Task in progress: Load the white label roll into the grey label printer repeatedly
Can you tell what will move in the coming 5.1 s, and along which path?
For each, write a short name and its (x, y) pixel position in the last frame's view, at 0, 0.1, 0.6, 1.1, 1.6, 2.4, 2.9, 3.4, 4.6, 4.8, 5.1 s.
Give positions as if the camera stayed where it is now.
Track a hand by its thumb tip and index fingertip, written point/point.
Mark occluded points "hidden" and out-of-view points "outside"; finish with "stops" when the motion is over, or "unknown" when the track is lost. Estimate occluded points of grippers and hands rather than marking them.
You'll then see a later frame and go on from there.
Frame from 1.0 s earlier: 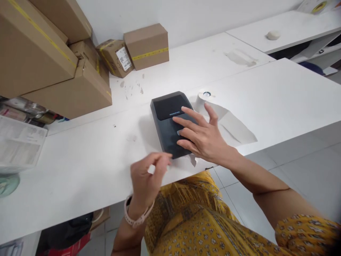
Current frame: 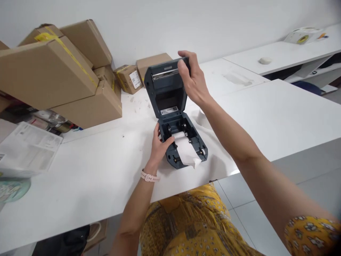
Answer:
grey label printer: (176, 121) (176, 121) (176, 122) (174, 122) (174, 121) (175, 122) (173, 119) (174, 120) (173, 121) (174, 121) (179, 133)
large white label roll: (202, 118) (202, 118) (202, 118) (202, 118) (202, 118) (210, 112) (175, 130) (173, 130) (176, 131) (176, 131) hidden
small white paper roll: (178, 136) (178, 136) (177, 135) (188, 122) (201, 131) (205, 132) stops
left hand: (173, 136)/(160, 122) (173, 137)/(160, 122) (171, 137)/(156, 123) (167, 140)/(155, 121) (167, 140)/(157, 121) (167, 139)/(157, 121) (167, 140)/(156, 122) (166, 140)/(157, 121) (185, 156)/(160, 140) (184, 158)/(159, 141) (187, 163)/(160, 144)
right hand: (181, 62)/(177, 48) (175, 64)/(178, 46) (177, 131)/(176, 133) (190, 131)/(177, 119) (205, 134)/(195, 129) (204, 109)/(200, 109) (181, 139)/(170, 128) (178, 148)/(170, 135) (187, 75)/(179, 60) (168, 35)/(157, 52) (198, 130)/(181, 120)

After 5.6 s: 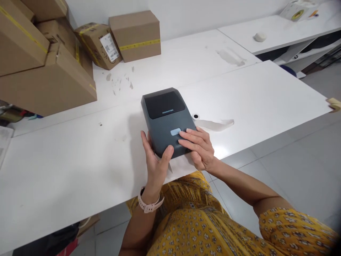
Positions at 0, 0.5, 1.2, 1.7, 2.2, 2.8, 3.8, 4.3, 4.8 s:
left hand: (170, 144)/(142, 129) (172, 153)/(144, 135) (190, 172)/(187, 174) (133, 137)/(140, 142) (146, 128)/(147, 121) (146, 128)/(148, 121) (149, 128)/(151, 121) (149, 129)/(150, 120) (148, 127)/(149, 119)
right hand: (187, 152)/(173, 141) (191, 153)/(175, 143) (193, 149)/(178, 143) (174, 143)/(173, 138) (197, 138)/(184, 125) (175, 143)/(175, 137) (183, 142)/(174, 132) (178, 147)/(172, 133) (269, 14)/(195, 45)

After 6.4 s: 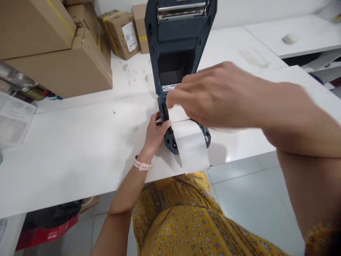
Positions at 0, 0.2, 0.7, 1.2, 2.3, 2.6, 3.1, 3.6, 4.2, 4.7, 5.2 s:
grey label printer: hidden (182, 92) (182, 97) (179, 99) (182, 99) (181, 96) stops
large white label roll: (179, 114) (180, 112) (243, 72) (222, 98) stops
small white paper roll: hidden (211, 118) (211, 118) (211, 118) (188, 116) (181, 115) (182, 119) stops
right hand: (180, 121)/(175, 117) (180, 120)/(171, 106) (248, 91)/(225, 53) (226, 102)/(220, 82) unknown

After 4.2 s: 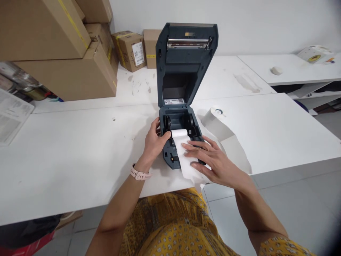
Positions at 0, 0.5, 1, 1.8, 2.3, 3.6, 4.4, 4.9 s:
grey label printer: (181, 110) (180, 109) (180, 109) (186, 131) (185, 134) (182, 135) (183, 133) (183, 132)
left hand: (170, 131)/(161, 117) (172, 130)/(163, 117) (174, 130)/(162, 117) (187, 170)/(160, 139) (181, 152)/(156, 132) (171, 174)/(163, 156) (193, 168)/(189, 188) (154, 143)/(156, 159)
right hand: (192, 164)/(185, 158) (193, 164)/(185, 158) (194, 167)/(185, 158) (219, 112)/(203, 99) (207, 160)/(195, 147) (199, 151)/(187, 144) (199, 151)/(187, 143) (185, 156)/(186, 147)

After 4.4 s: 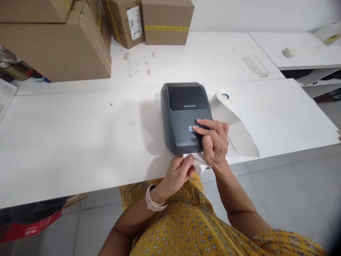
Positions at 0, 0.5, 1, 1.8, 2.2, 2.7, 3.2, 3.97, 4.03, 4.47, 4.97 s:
grey label printer: (188, 118) (188, 117) (193, 115) (185, 96) (185, 95) (184, 97) stops
large white label roll: (222, 102) (222, 102) (222, 102) (222, 102) (222, 102) (222, 102) (222, 102) (222, 102) (222, 102) (222, 102) (236, 94)
small white paper roll: (184, 119) (184, 119) (184, 119) (184, 119) (182, 120) (203, 103) (222, 100) (206, 110) stops
left hand: (196, 153)/(191, 173) (157, 127)/(160, 144) (161, 119)/(163, 103) (170, 125)/(175, 118) (172, 117)/(164, 102) (167, 120)/(157, 92) (166, 119)/(161, 95) stops
right hand: (205, 136)/(192, 129) (189, 141)/(191, 133) (228, 137)/(231, 104) outside (183, 116)/(174, 117) (208, 110)/(192, 93) (219, 108)/(222, 100) (205, 113)/(200, 107) (205, 113)/(199, 108) (234, 97)/(226, 86) (224, 96)/(211, 83)

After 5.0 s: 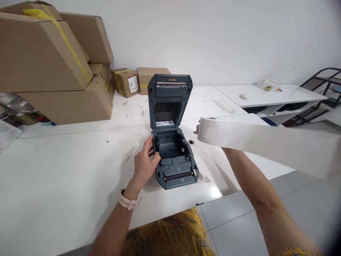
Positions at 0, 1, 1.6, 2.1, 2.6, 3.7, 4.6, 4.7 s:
grey label printer: (170, 135) (170, 132) (171, 132) (171, 133) (176, 149) (176, 153) stops
large white label roll: (209, 131) (170, 144) (170, 144) (170, 144) hidden hidden hidden hidden
left hand: (158, 153)/(153, 134) (156, 154)/(155, 135) (165, 156)/(157, 140) (174, 171)/(152, 149) (177, 194)/(149, 166) (174, 199)/(166, 194) (153, 175)/(149, 162) (157, 174)/(151, 159)
right hand: (200, 133)/(190, 123) (173, 177)/(164, 162) (171, 190)/(166, 171) (204, 69)/(201, 58) (199, 162)/(184, 150) (195, 183)/(181, 169) (182, 168)/(180, 165) (180, 163)/(180, 167)

